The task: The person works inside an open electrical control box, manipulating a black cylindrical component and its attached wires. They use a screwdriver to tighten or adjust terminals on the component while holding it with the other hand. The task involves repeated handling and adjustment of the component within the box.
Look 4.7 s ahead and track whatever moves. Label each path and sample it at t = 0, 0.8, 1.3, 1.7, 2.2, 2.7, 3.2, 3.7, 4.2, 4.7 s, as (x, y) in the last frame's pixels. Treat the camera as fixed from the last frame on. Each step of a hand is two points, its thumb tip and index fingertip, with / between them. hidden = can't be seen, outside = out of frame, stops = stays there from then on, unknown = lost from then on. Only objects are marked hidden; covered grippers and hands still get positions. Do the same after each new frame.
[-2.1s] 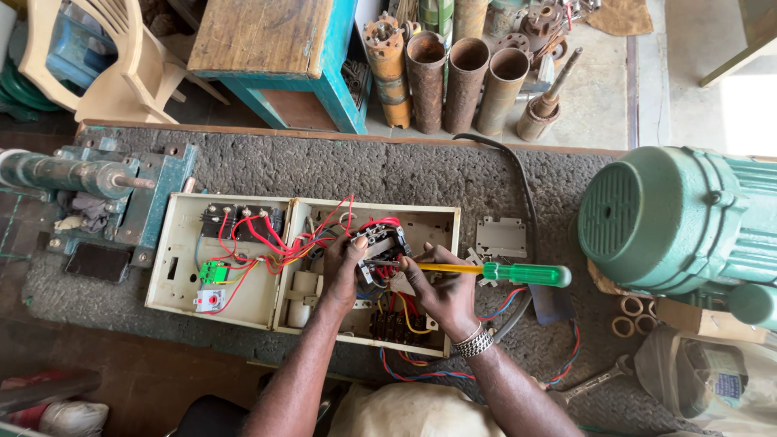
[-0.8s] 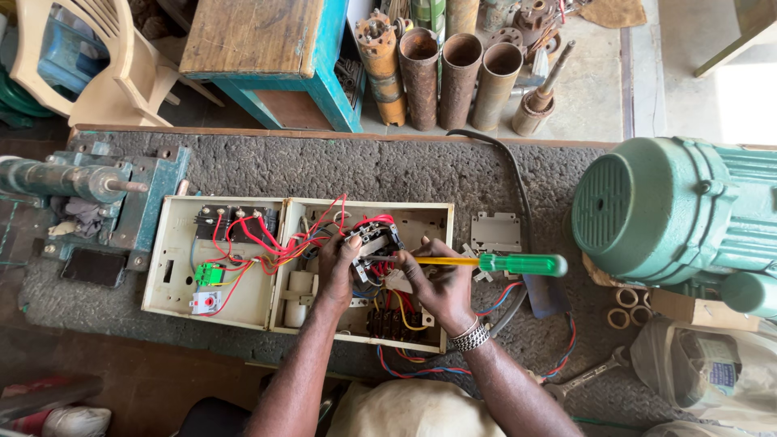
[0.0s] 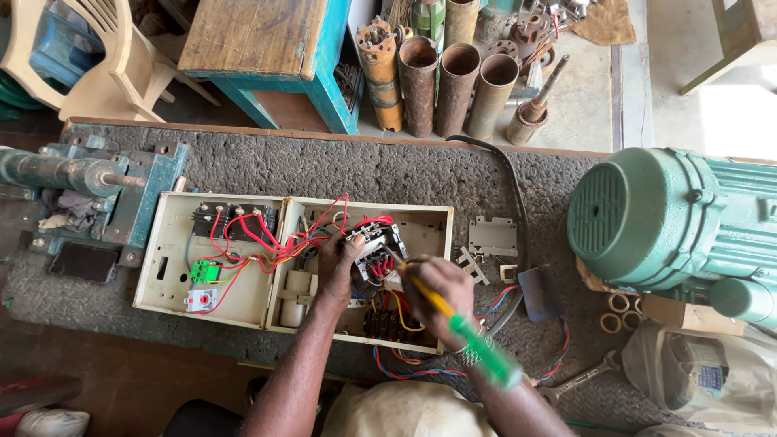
screwdriver with green handle and yellow shaft: (449, 314) (415, 350) (408, 352) (413, 337) (413, 340) (411, 340) (413, 341) (415, 345) (416, 338) (496, 279)
right hand: (404, 272)/(412, 272) (392, 296)/(388, 283) (390, 304)/(384, 287) (388, 299)/(385, 283) (383, 298)/(381, 288) (389, 303)/(383, 286) (388, 300)/(388, 290) (389, 297)/(386, 289) (391, 294)/(390, 289) (424, 258)/(430, 254)

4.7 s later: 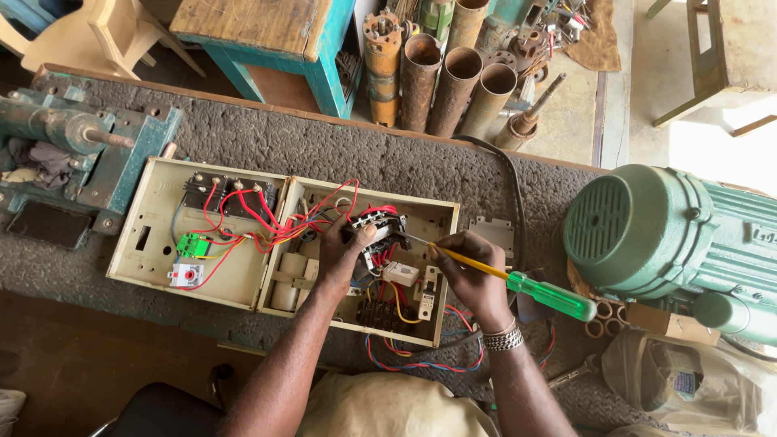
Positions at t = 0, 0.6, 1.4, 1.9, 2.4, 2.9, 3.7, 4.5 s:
screwdriver with green handle and yellow shaft: (498, 274) (495, 253) (483, 276) (493, 253) (489, 265) (483, 268) (457, 296) (448, 308)
right hand: (430, 249)/(435, 246) (430, 242)/(432, 244) (423, 247)/(430, 250) (428, 242)/(433, 243) (425, 247)/(430, 247) (423, 245)/(428, 245) (416, 251)/(423, 257) (408, 266)/(411, 260)

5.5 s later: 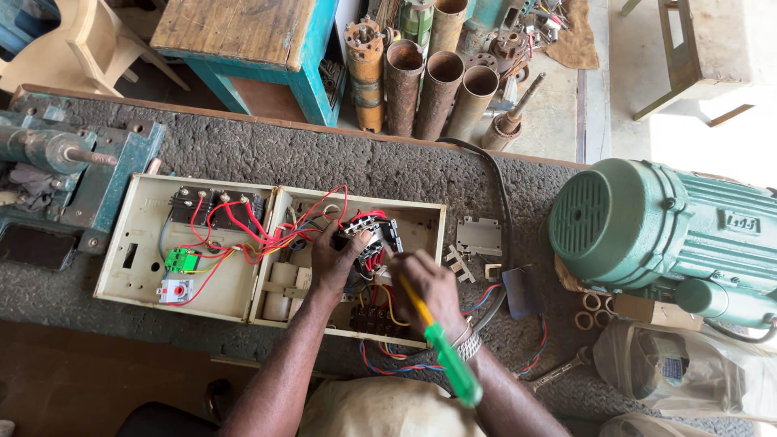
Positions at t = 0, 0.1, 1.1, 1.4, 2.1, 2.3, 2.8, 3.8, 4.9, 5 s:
screwdriver with green handle and yellow shaft: (430, 322) (424, 326) (467, 266) (458, 272) (468, 262) (468, 262) (470, 269) (524, 269) (541, 260) (543, 264)
right hand: (396, 279)/(392, 266) (396, 275)/(392, 263) (404, 257)/(413, 259) (403, 258)/(410, 259) (401, 252)/(408, 252) (404, 252)/(410, 252) (404, 255)/(411, 256) (461, 245)/(469, 244) (515, 284)/(535, 274) (518, 282)/(535, 274)

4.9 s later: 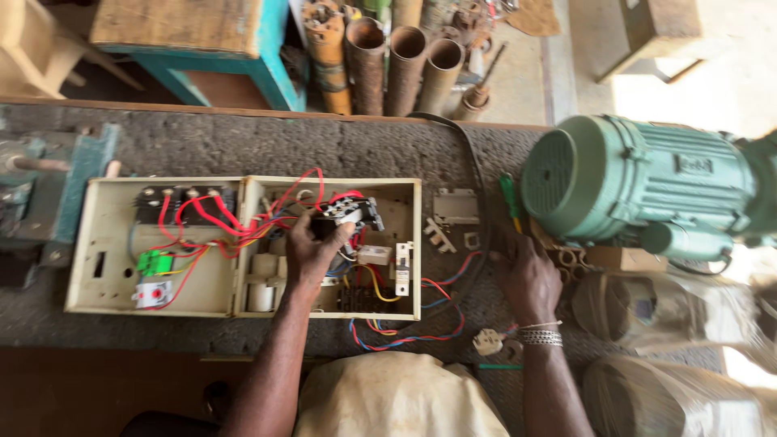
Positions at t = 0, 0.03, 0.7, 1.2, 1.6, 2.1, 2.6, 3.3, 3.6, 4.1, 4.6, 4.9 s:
black and white contactor with red wires: (350, 218) (349, 219) (343, 220) (344, 218) (335, 221) (332, 224) (337, 222) (337, 218) (335, 217) (342, 217) stops
right hand: (494, 254)/(513, 243) (497, 252)/(513, 242) (363, 235)/(359, 221) (357, 250)/(344, 231) (382, 241)/(358, 211) (376, 252)/(349, 229) (386, 235)/(355, 227) (382, 248)/(354, 240) (380, 231)/(360, 229) (387, 232)/(363, 221) (374, 237)/(349, 220) (374, 234)/(352, 218)

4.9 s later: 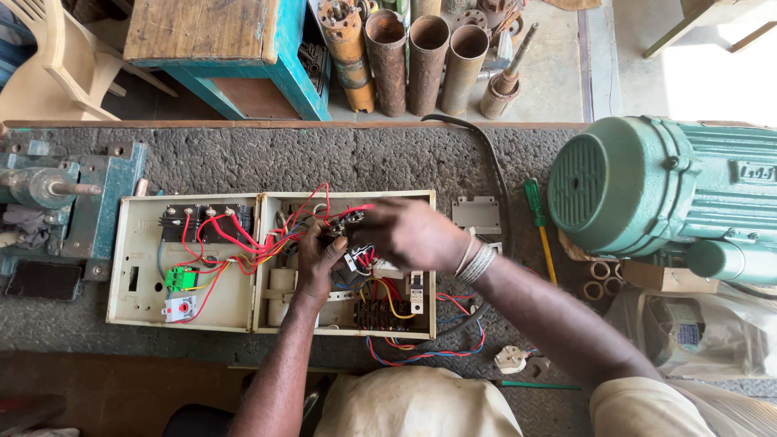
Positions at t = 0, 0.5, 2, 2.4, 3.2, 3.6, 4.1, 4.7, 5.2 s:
small piece of blue-grey and brown sandpaper: hidden (358, 226) (393, 198) (379, 209) (352, 231) (373, 234) (353, 231) (357, 232) (343, 228)
right hand: (375, 255)/(351, 239) (387, 266)/(353, 255) (402, 210)/(408, 197) (353, 254)/(360, 238) (355, 240)/(365, 236) (380, 251)/(388, 241) (346, 246)/(364, 233) (360, 251)/(361, 240) (350, 239)/(351, 238)

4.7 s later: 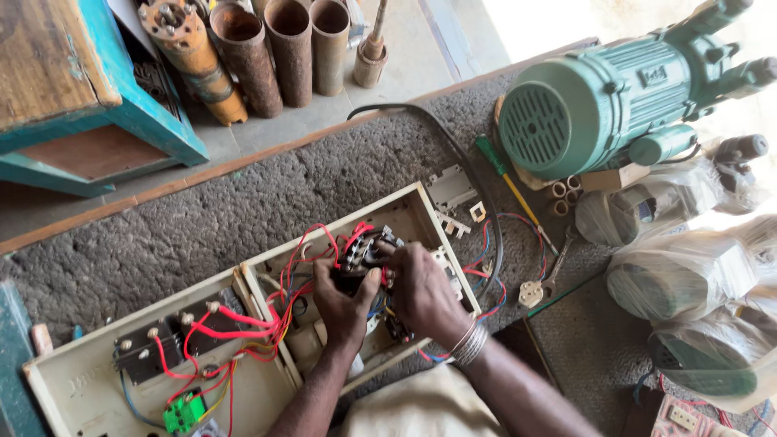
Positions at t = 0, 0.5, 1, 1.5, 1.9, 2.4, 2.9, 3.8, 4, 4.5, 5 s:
small piece of blue-grey and brown sandpaper: (385, 251) (381, 255) (393, 257) (386, 257) (378, 258) (380, 258) (381, 258) (397, 258) (383, 260) (378, 270) (385, 266)
left hand: (376, 273)/(347, 268) (375, 271)/(347, 268) (373, 273)/(348, 265) (383, 281)/(363, 253) stops
right hand: (398, 268)/(397, 257) (394, 262)/(399, 260) (411, 270)/(415, 262) (392, 270)/(397, 252) (393, 283)/(385, 260) (396, 290)/(395, 275) (391, 270)/(397, 256) (408, 272)/(411, 266) (386, 278)/(392, 272) (390, 282)/(395, 269) (392, 277)/(395, 263)

